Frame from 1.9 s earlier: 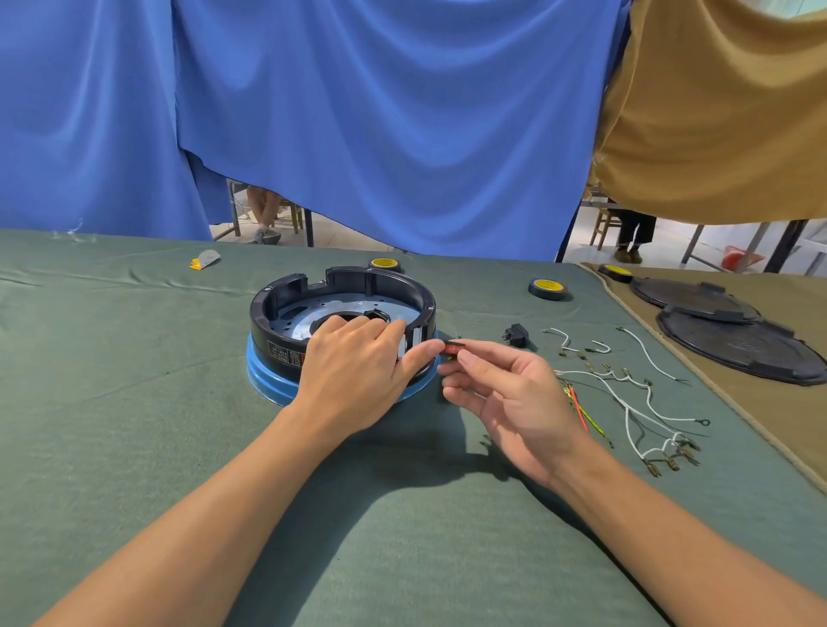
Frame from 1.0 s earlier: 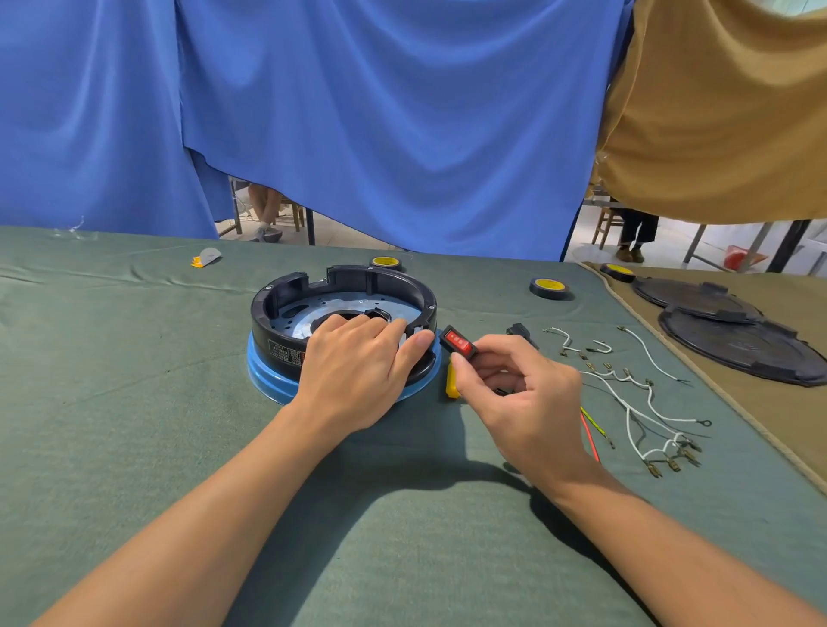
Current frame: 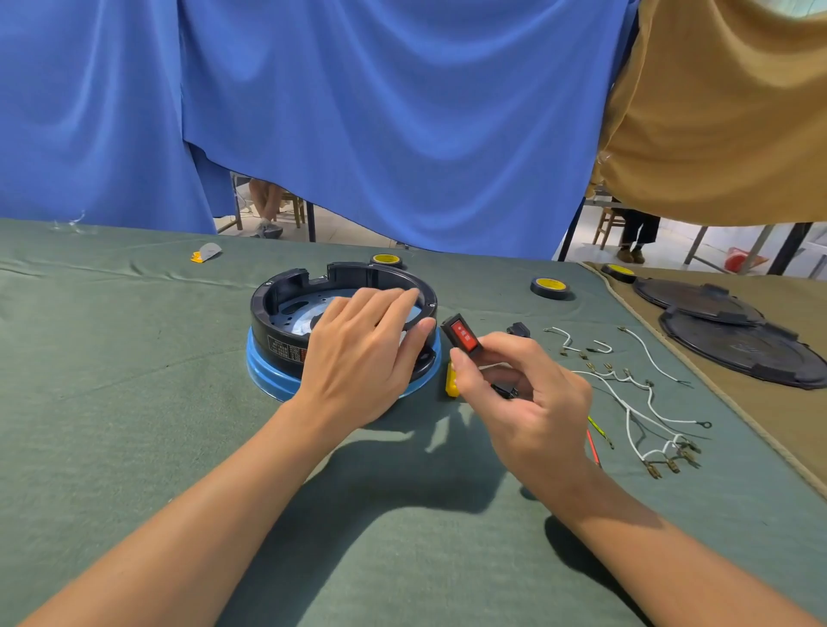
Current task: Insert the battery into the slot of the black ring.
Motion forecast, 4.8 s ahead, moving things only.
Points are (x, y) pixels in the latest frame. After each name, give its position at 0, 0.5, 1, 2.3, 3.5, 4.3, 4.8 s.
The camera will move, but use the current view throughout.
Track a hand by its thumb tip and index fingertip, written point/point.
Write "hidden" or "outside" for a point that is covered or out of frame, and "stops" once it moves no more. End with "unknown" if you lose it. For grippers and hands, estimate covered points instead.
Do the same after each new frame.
black and red rocker switch: (461, 335) (460, 329) (462, 334) (429, 342) (421, 337) (433, 339) (439, 335)
left hand: (421, 314)/(406, 298) (445, 328)/(431, 320) (461, 342)/(432, 333) (411, 343)/(396, 328) (410, 341)/(395, 330) (416, 336)/(412, 329) (404, 350)/(395, 317)
right hand: (461, 348)/(473, 344) (470, 343)/(471, 314) (479, 359)/(458, 306) (429, 347)/(430, 335) (418, 342)/(422, 328) (445, 344)/(432, 325) (437, 343)/(445, 330)

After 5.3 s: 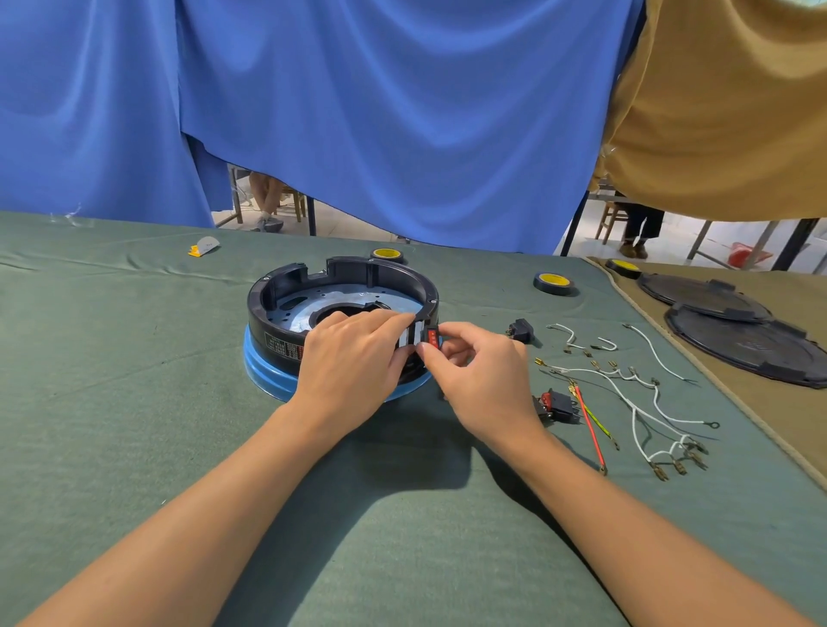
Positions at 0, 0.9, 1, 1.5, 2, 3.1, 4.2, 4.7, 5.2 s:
black and red rocker switch: (430, 336) (425, 335) (426, 334) (422, 334) (421, 336) (418, 335) (416, 346) (403, 351) (401, 351)
left hand: (403, 349)/(401, 318) (402, 347)/(403, 320) (402, 346)/(403, 320) (403, 339)/(405, 310) (400, 335)/(401, 316) (413, 351)/(389, 326) (416, 325)/(390, 339) (407, 331)/(401, 326) (408, 324)/(403, 324)
right hand: (420, 338)/(427, 332) (417, 339)/(419, 328) (419, 337)/(420, 329) (415, 335)/(417, 331) (420, 336)/(426, 345) (428, 333)/(415, 311) (436, 312)/(420, 305) (438, 318)/(425, 300) (450, 325)/(422, 302)

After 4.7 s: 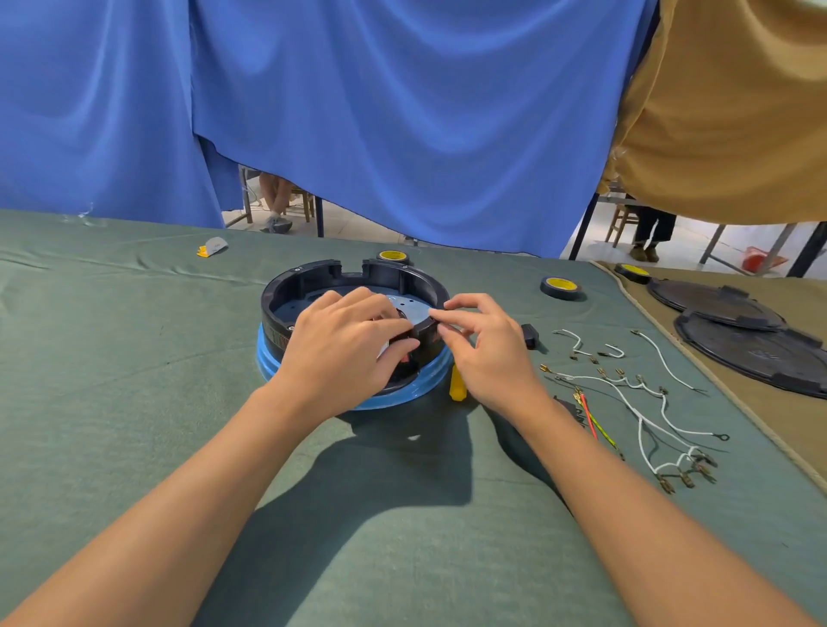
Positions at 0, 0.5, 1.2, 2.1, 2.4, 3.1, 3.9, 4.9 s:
left hand: (410, 335)/(404, 330) (411, 329)/(406, 328) (406, 327)/(401, 324) (485, 369)/(457, 345) (452, 353)/(447, 339) (398, 325)/(385, 318) (387, 329)/(384, 343) (471, 355)/(452, 334)
right hand: (441, 322)/(429, 305) (454, 329)/(426, 306) (539, 391)/(526, 389) (481, 356)/(493, 294) (475, 357)/(477, 312) (494, 352)/(495, 328) (475, 356)/(475, 336) (474, 357)/(464, 330)

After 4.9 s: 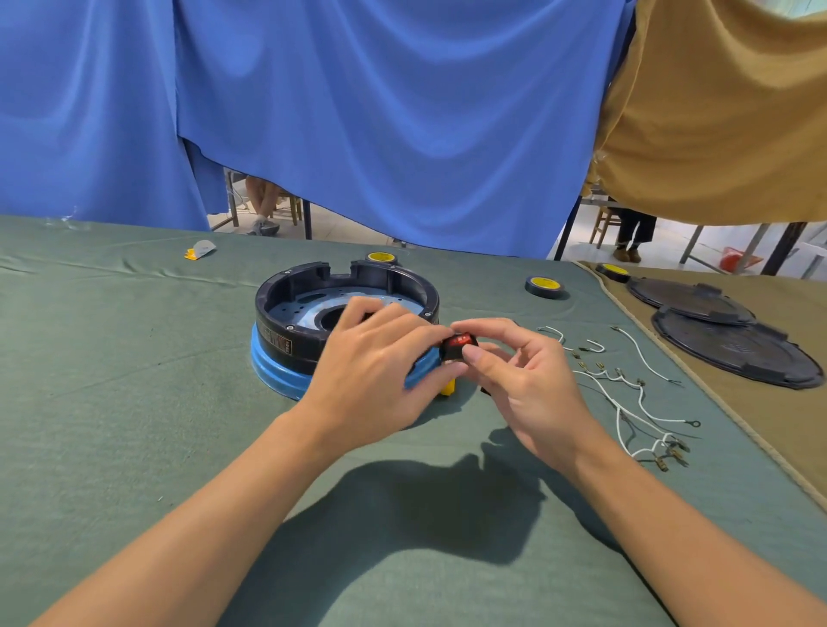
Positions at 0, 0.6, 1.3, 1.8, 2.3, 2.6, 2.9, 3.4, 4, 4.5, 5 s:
black and red rocker switch: (459, 345) (453, 353) (451, 351) (480, 369) (468, 356) (458, 356) (443, 352) (432, 357) (393, 352) stops
left hand: (457, 350)/(439, 330) (476, 362)/(427, 359) (473, 354)/(423, 357) (350, 275)/(337, 311) (372, 309)/(338, 359) (467, 368)/(435, 326) (453, 359)/(432, 333) (384, 348)/(379, 324) (373, 330)/(371, 353) (374, 329)/(384, 326) (377, 329)/(393, 322)
right hand: (460, 351)/(450, 326) (471, 341)/(449, 321) (474, 334)/(446, 326) (471, 352)/(466, 331) (471, 337)/(458, 342) (469, 334)/(444, 337) (456, 342)/(446, 337) (429, 367)/(437, 359) (382, 356)/(396, 358) (378, 349)/(389, 352) (392, 338)/(387, 350)

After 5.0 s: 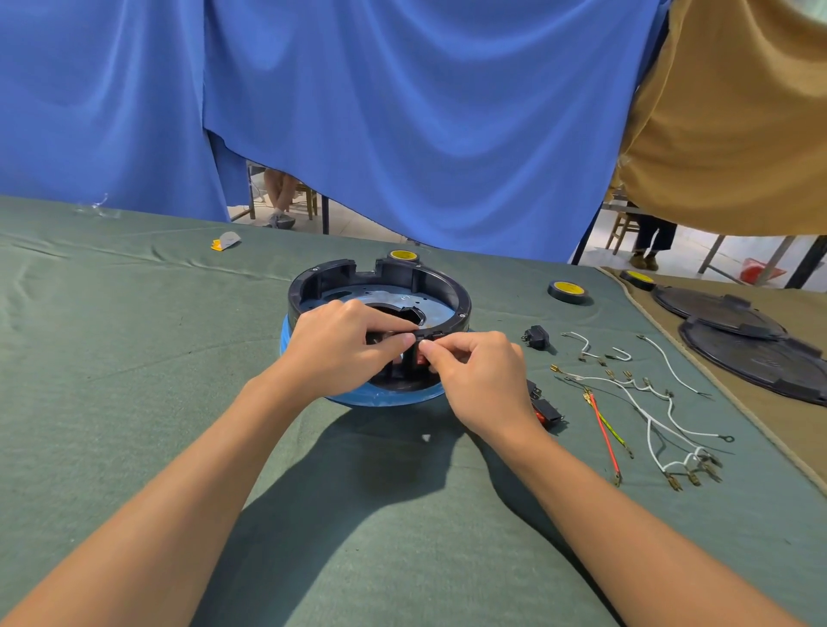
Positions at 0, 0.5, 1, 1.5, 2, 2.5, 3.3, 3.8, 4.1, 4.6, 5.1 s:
black and red rocker switch: hidden hidden hidden hidden hidden hidden hidden hidden hidden (523, 388) (502, 345)
left hand: (408, 327)/(423, 321) (413, 328)/(420, 321) (410, 329)/(419, 323) (412, 329)/(419, 321) (422, 327)/(421, 320) (425, 347)/(414, 323) (426, 333)/(415, 316) (430, 323)/(420, 312) (422, 336)/(411, 327) (425, 333)/(418, 323) (447, 329)/(446, 321)
right hand: (423, 337)/(417, 349) (420, 335)/(423, 353) (425, 366)/(447, 357) (426, 361)/(431, 355) (425, 337)/(444, 344) (453, 337)/(451, 332) (450, 317)/(448, 295) (447, 321)/(430, 316) (477, 328)/(461, 313) (504, 388)/(510, 367) (497, 362)/(518, 304)

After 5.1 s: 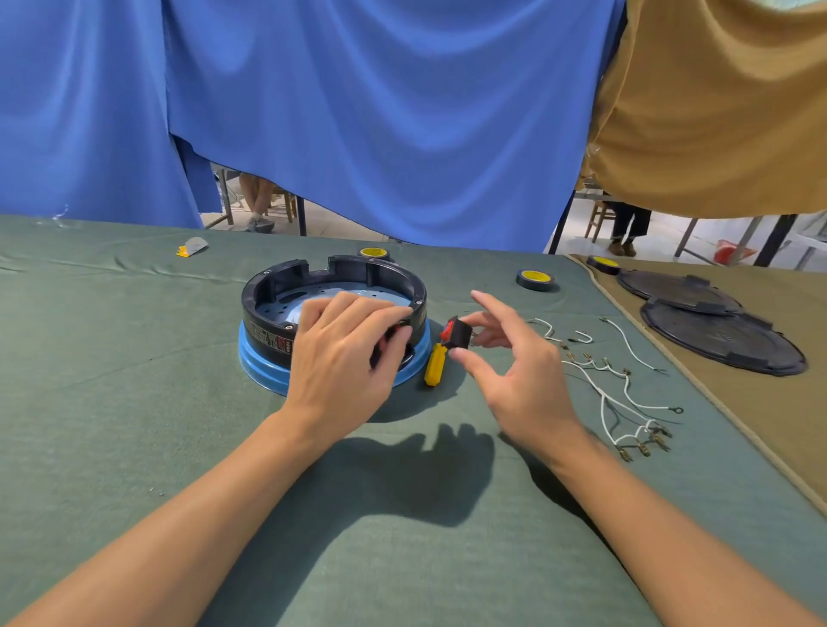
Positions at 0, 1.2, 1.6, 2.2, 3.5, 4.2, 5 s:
black and red rocker switch: (456, 334) (455, 328) (454, 351) (436, 346) (391, 332) (367, 336) (367, 337)
left hand: (400, 321)/(399, 313) (347, 264)/(358, 271) (340, 298)/(342, 312) (354, 308)/(352, 326) (370, 322)/(359, 332) (351, 316)/(357, 331) (367, 322)/(361, 314)
right hand: (452, 350)/(469, 293) (453, 345)/(452, 311) (457, 343)/(447, 335) (432, 362)/(430, 334) (388, 333)/(390, 321) (364, 341)/(379, 345) (389, 329)/(379, 316)

